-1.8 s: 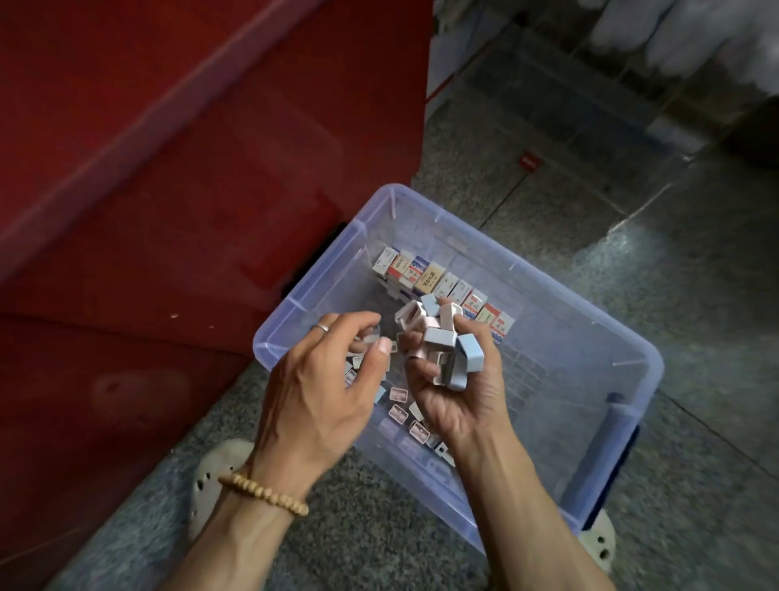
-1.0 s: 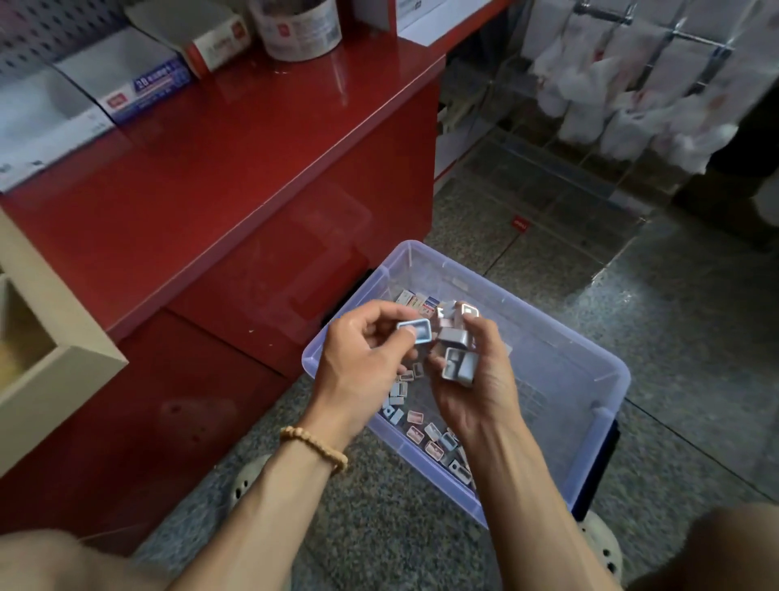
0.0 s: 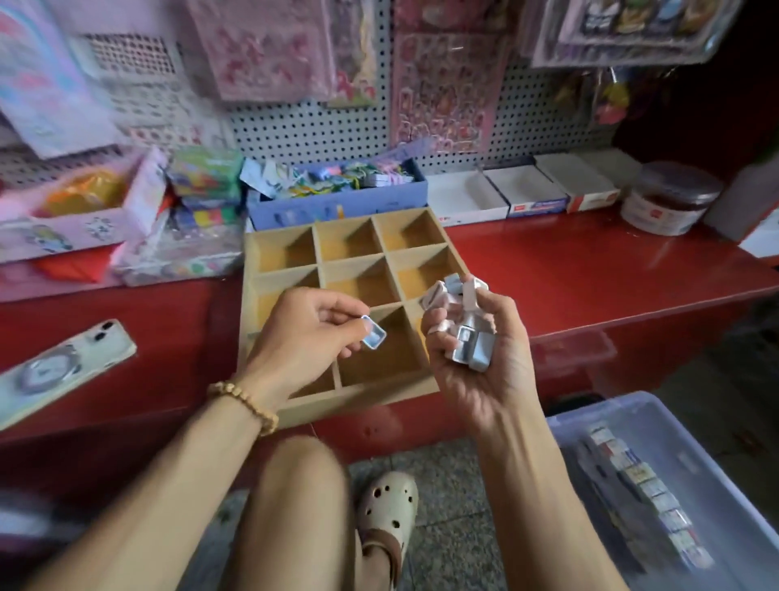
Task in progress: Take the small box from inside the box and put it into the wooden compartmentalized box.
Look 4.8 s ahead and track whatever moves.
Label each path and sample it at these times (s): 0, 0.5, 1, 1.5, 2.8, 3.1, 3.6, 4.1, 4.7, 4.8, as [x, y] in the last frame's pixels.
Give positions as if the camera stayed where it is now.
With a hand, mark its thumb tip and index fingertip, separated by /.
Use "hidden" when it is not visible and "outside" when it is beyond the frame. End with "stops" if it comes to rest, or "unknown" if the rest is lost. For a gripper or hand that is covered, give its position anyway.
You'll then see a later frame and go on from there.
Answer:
handful of small boxes: [463, 322] [418, 321] [404, 321] [382, 319] [363, 316] [362, 323] [390, 316] [390, 328] [389, 329] [384, 329]
small pale blue box: [371, 333] [317, 354] [316, 347] stops
small pale blue box: hidden hidden hidden hidden [330, 275] [332, 278] [296, 333] [298, 352] [299, 348] [298, 341]
small white box: hidden hidden hidden hidden hidden hidden [361, 299] [362, 317] [360, 320] [355, 320]
small white box: hidden hidden hidden hidden hidden hidden [400, 284] [400, 298] [396, 299] [392, 299]
left hand: [365, 325]/[367, 317] [324, 347]/[326, 338] [316, 347]/[326, 342] [348, 305]/[353, 284] [346, 294]/[326, 280] [340, 292]/[325, 281] [291, 325]/[305, 319] [307, 336]/[292, 335] [312, 356]/[315, 338] [316, 341]/[311, 330]
right hand: [464, 288]/[454, 277] [413, 291]/[404, 284] [399, 292]/[384, 285] [376, 290]/[360, 284] [349, 280]/[338, 278] [336, 296]/[339, 286] [369, 291]/[369, 287] [368, 307]/[366, 301] [366, 308]/[364, 304] [359, 310]/[359, 303]

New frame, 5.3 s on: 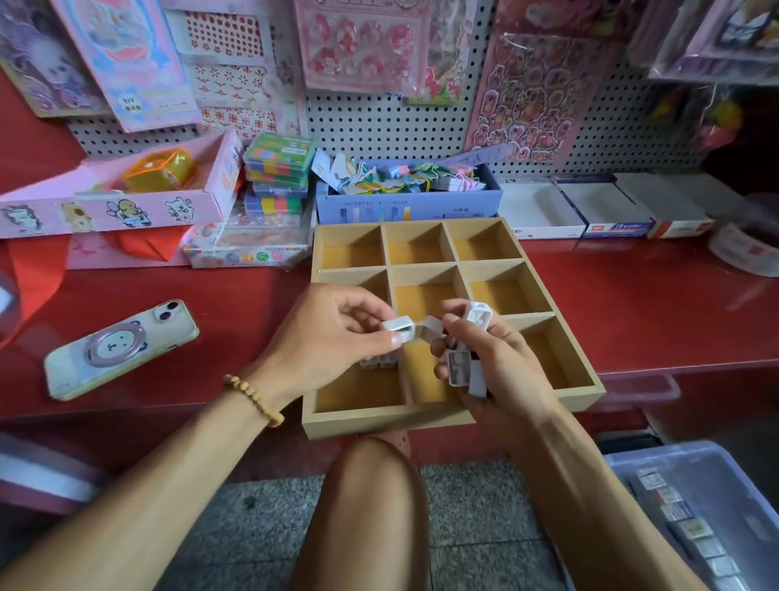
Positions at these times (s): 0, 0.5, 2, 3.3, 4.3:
handful of small boxes: [465, 350] [462, 359] [456, 359] [447, 356] [452, 373]
small white box: [398, 329] [344, 364] [350, 360] stops
small white box: [431, 329] [421, 341] [340, 402] [332, 362] [333, 368]
small white box: [478, 316] [469, 324] [460, 323] [448, 318] [407, 307]
left hand: [403, 344]/[397, 329] [370, 386]/[364, 351] [347, 371]/[338, 370] [342, 359]/[345, 348] [409, 342]/[416, 305]
right hand: [438, 318]/[435, 309] [430, 329]/[430, 323] [425, 331]/[422, 325] [417, 314]/[418, 333] [415, 317]/[417, 331]

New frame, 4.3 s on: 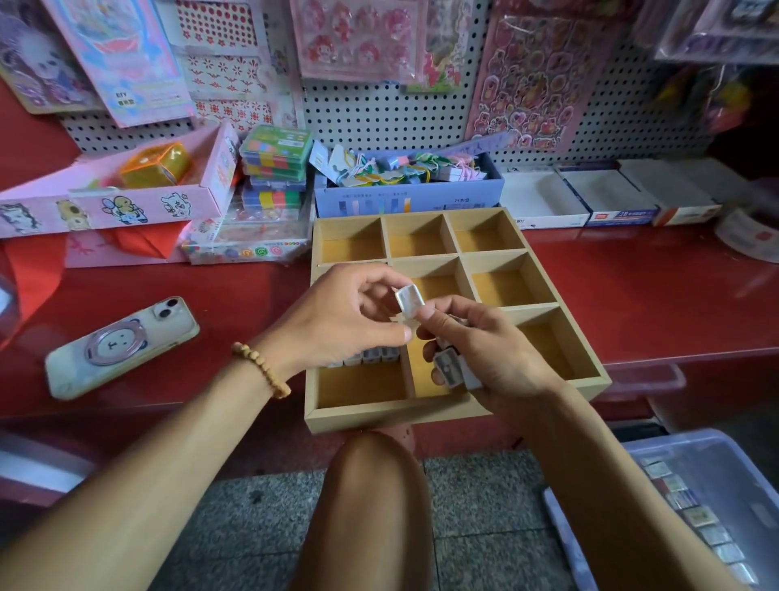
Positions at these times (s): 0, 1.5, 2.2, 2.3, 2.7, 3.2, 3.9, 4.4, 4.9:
handful of small boxes: [455, 367] [458, 377] [456, 372] [468, 362] [482, 362] [477, 363] [459, 374] [447, 370] [469, 353]
small white box: [409, 300] hidden hidden hidden [389, 340] stops
small grey-white box: hidden [429, 323] [405, 328] [384, 336] [379, 377] [393, 372] stops
small pink box: hidden hidden hidden hidden hidden hidden [430, 330] [411, 327] [368, 372]
left hand: [411, 335]/[418, 297] [421, 325]/[421, 321] [417, 352]/[414, 318] [397, 357]/[389, 331] [385, 385]/[386, 359] [391, 378]/[396, 362] [408, 342]/[415, 311] [407, 351]/[423, 321] [374, 383]/[372, 362]
right hand: [417, 310]/[420, 324] [421, 325]/[415, 326] [421, 311]/[414, 323] [438, 302]/[425, 309] [451, 336]/[440, 310] [446, 338]/[431, 311] [413, 347]/[407, 330] [402, 327]/[400, 339] [445, 309]/[436, 310]

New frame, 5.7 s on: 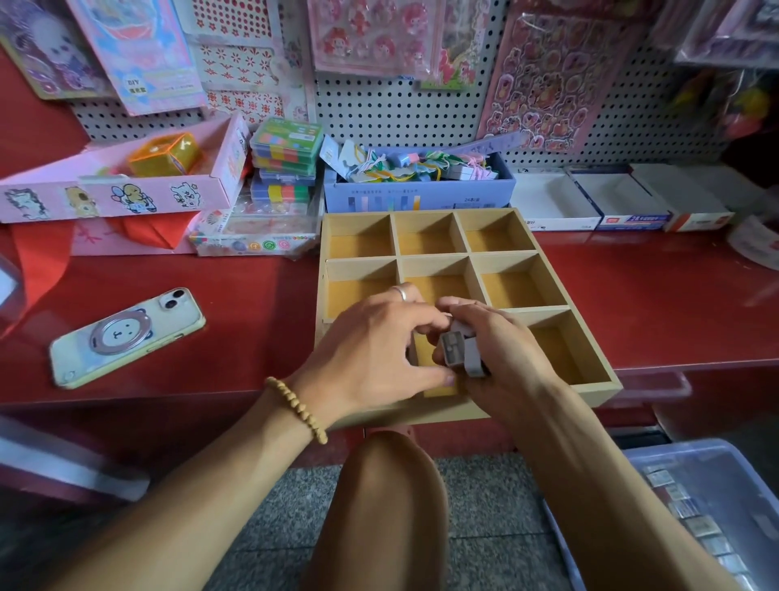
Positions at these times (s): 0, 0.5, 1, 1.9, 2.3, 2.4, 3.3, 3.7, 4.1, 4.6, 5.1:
handful of small boxes: [461, 349] [473, 351] [452, 375] [465, 357] [462, 344] [465, 326] [453, 355] [460, 379] hidden hidden hidden
small grey-white box: [452, 349] [427, 316] [396, 328] [359, 365] [360, 367] stops
small light blue box: hidden [477, 361] [453, 380] [472, 369] [462, 361] [463, 360] [361, 341] [337, 373] [338, 374] [340, 373] hidden
small grey-white box: hidden hidden hidden hidden hidden hidden [459, 348] [455, 362] [465, 347] [455, 357] [430, 358]
small pink box: hidden hidden hidden hidden hidden hidden [450, 365] [468, 394] [487, 402] [485, 400] [474, 377]
left hand: [458, 375]/[450, 336] [431, 338]/[428, 313] [403, 349]/[405, 321] [385, 379]/[380, 338] [469, 380]/[463, 355] [467, 381]/[465, 350] [363, 352]/[376, 313] [337, 378]/[363, 343] [353, 379]/[359, 351] [355, 378]/[360, 361] [432, 374]/[443, 346]
right hand: [447, 306]/[432, 303] [451, 297]/[441, 311] [398, 315]/[405, 343] [446, 306]/[432, 308] [446, 302]/[433, 296] [453, 297]/[437, 295] [456, 315]/[426, 315] [453, 343]/[432, 344] [469, 318]/[434, 339] [449, 336]/[443, 350] [431, 338]/[443, 355]

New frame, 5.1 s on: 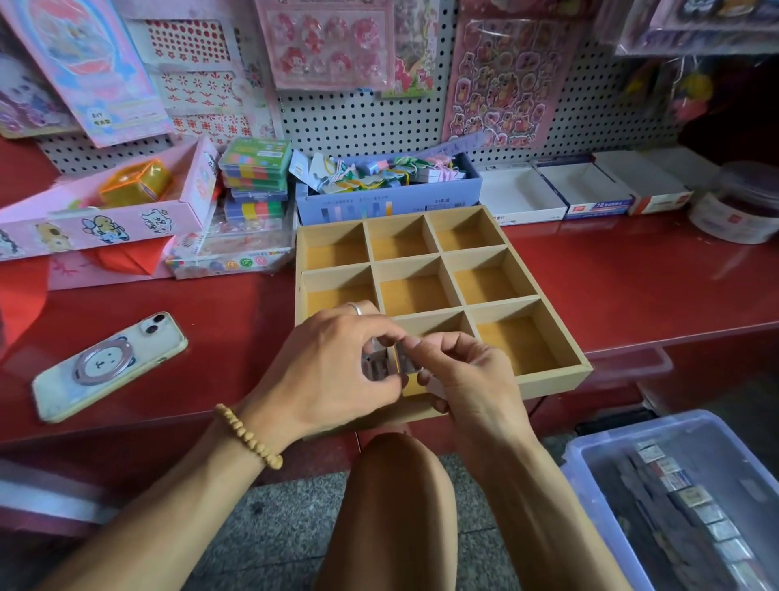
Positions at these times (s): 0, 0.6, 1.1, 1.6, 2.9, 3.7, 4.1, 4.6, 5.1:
small grey-white box: [403, 358] [335, 353] [356, 347] stops
small pink box: [442, 372] [431, 350] [442, 346] [416, 344] [336, 348] stops
left hand: [404, 373]/[414, 345] [359, 356]/[359, 330] [364, 357]/[366, 334] [379, 361]/[379, 329] [351, 356]/[351, 330] [504, 443]/[499, 435] outside [695, 539]/[699, 528] [636, 501]/[625, 496]
right hand: [403, 338]/[416, 354] [424, 353]/[417, 331] [432, 347]/[426, 331] [413, 336]/[414, 341] [443, 336]/[432, 329] [559, 370]/[547, 364] outside [708, 554]/[698, 551] [578, 539]/[592, 497]

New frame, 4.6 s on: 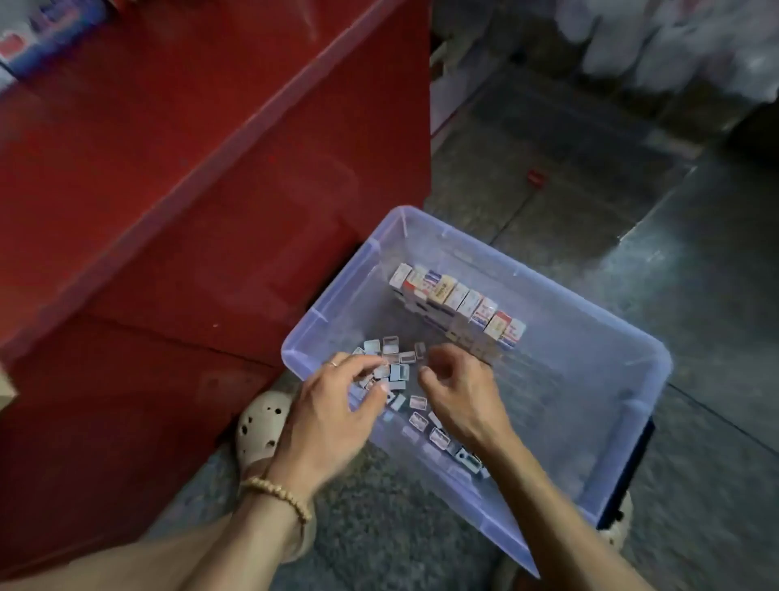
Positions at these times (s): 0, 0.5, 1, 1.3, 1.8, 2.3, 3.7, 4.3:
handful of small boxes: [411, 363] [411, 363] [392, 350] [394, 359] [394, 355] [399, 338] [339, 353] hidden
small light blue box: hidden hidden hidden hidden hidden [379, 343] [263, 329] outside
left hand: [384, 382]/[389, 363] [368, 357]/[366, 353] [366, 358]/[367, 356] [367, 359]/[369, 357] [365, 359]/[367, 358] [371, 354]/[368, 360] [281, 339]/[294, 310] outside
right hand: [425, 368]/[423, 366] [387, 398]/[389, 347] [383, 394]/[384, 360] [391, 388]/[387, 357] [390, 370]/[389, 352] [401, 326]/[391, 327] [340, 297]/[348, 290] outside

